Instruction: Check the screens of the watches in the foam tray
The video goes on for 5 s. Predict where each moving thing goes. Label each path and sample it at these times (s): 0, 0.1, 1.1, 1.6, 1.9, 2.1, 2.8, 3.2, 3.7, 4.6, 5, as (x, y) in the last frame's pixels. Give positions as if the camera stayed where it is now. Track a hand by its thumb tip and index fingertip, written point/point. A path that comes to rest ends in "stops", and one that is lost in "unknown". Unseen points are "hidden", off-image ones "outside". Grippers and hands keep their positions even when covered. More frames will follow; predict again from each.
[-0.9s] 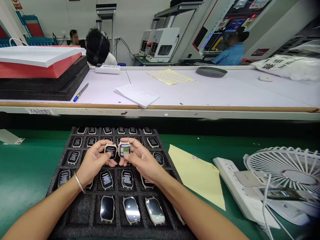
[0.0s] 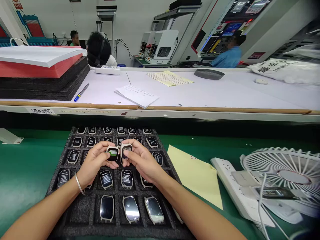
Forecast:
silver smartwatch: (113, 153) (113, 154) (111, 151) (120, 216) (109, 178) (105, 164) (111, 149) stops
silver smartwatch: (126, 151) (127, 151) (125, 150) (124, 150) (141, 212) (149, 201) (128, 147) (127, 147) stops
right hand: (123, 150)/(122, 144) (123, 150)/(122, 144) (123, 154)/(121, 143) (123, 159)/(122, 139) outside/(125, 194) (144, 226)/(131, 182) (128, 151)/(126, 138) (126, 151)/(125, 138) (126, 152)/(124, 138) stops

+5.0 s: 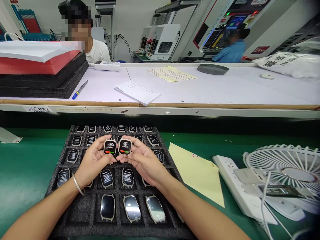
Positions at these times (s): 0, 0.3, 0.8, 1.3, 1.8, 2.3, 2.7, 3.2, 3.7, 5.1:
silver smartwatch: (110, 147) (110, 147) (111, 147) (113, 152) (112, 150) (100, 85) (88, 22) outside (94, 10) (107, 153)
silver smartwatch: (125, 146) (125, 146) (125, 146) (128, 149) (126, 148) (131, 87) (136, 10) outside hidden (122, 152)
left hand: (115, 155)/(111, 136) (114, 156)/(111, 137) (116, 155)/(112, 138) (114, 153)/(114, 142) (111, 155)/(114, 141) (106, 99)/(101, 63) (102, 46)/outside (111, 27)/outside (118, 29)/outside (110, 152)/(109, 142)
right hand: (125, 154)/(123, 138) (126, 155)/(123, 138) (123, 154)/(122, 138) (124, 150)/(124, 141) (123, 153)/(123, 141) (141, 68)/(130, 70) (134, 30)/outside (147, 9)/outside unknown

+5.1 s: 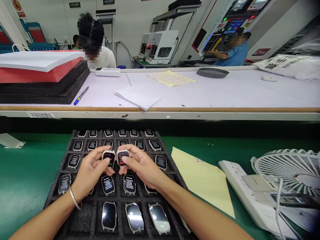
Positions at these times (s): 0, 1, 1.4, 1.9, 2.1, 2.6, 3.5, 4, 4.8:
silver smartwatch: (109, 158) (105, 155) (107, 159) (105, 157) (106, 156) (106, 158) (53, 215) (56, 217) (61, 190)
silver smartwatch: (123, 157) (123, 153) (125, 158) (121, 156) (123, 156) (124, 155) (179, 190) (164, 171) (164, 171)
silver smartwatch: (134, 217) (134, 217) (134, 217) (134, 217) (134, 217) (134, 217) (134, 217) (134, 217) (130, 230)
left hand: (111, 157)/(111, 147) (105, 154)/(104, 144) (105, 155)/(107, 148) (112, 165)/(106, 144) (111, 165)/(106, 144) (106, 158)/(106, 147) (51, 221)/(54, 200) (65, 236)/(69, 209) (109, 218)/(115, 216)
right hand: (121, 157)/(118, 150) (125, 160)/(122, 145) (123, 156)/(122, 151) (125, 164)/(120, 148) (125, 164)/(120, 146) (125, 164)/(121, 144) (177, 194)/(168, 175) (167, 214)/(157, 195) (130, 231)/(124, 229)

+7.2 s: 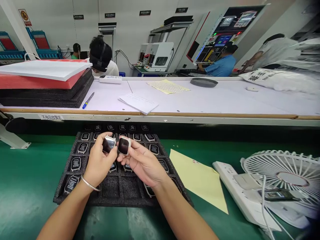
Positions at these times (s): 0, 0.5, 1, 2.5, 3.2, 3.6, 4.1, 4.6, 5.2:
silver smartwatch: (109, 144) (109, 145) (110, 146) (111, 146) (111, 146) (112, 146) (112, 141) (116, 143) (116, 144)
silver smartwatch: (124, 145) (126, 146) (126, 147) (127, 148) (128, 148) (128, 148) (130, 141) (132, 142) (132, 144)
left hand: (116, 147)/(112, 135) (118, 147)/(114, 135) (118, 148)/(115, 136) (121, 149)/(117, 136) (121, 148)/(117, 136) (121, 148)/(117, 135) (116, 138)/(113, 132) (116, 140)/(116, 133) (119, 146)/(117, 136)
right hand: (127, 148)/(120, 138) (130, 145)/(122, 138) (131, 148)/(122, 139) (132, 149)/(122, 140) (133, 149)/(123, 140) (133, 149)/(123, 140) (135, 138)/(127, 133) (134, 143)/(130, 133) (131, 144)/(128, 136)

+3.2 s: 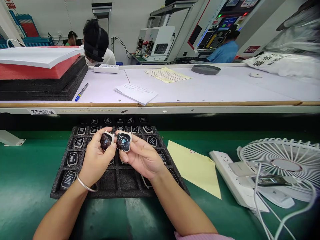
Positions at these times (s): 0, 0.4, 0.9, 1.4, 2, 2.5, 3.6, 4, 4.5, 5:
silver smartwatch: (106, 140) (107, 140) (107, 135) (111, 136) (112, 138) stops
silver smartwatch: (123, 141) (124, 141) (126, 134) (128, 135) (128, 137) stops
left hand: (116, 142)/(112, 129) (116, 142)/(112, 129) (111, 132)/(109, 126) (111, 134)/(111, 126) (115, 140)/(112, 129) stops
right hand: (129, 142)/(118, 133) (129, 142)/(118, 133) (131, 131)/(123, 126) (130, 136)/(126, 126) (127, 138)/(124, 129) (126, 140)/(124, 129) stops

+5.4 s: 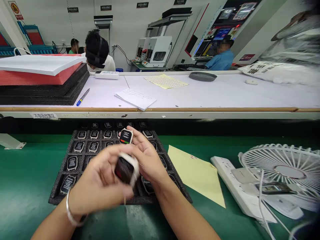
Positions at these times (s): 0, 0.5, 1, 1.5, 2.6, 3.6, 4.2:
silver smartwatch: (126, 169) (95, 184) (105, 137) (111, 137) stops
left hand: (135, 192)/(132, 151) (102, 218)/(103, 144) (115, 142)/(106, 126) (116, 142)/(110, 124) (117, 146)/(112, 127) stops

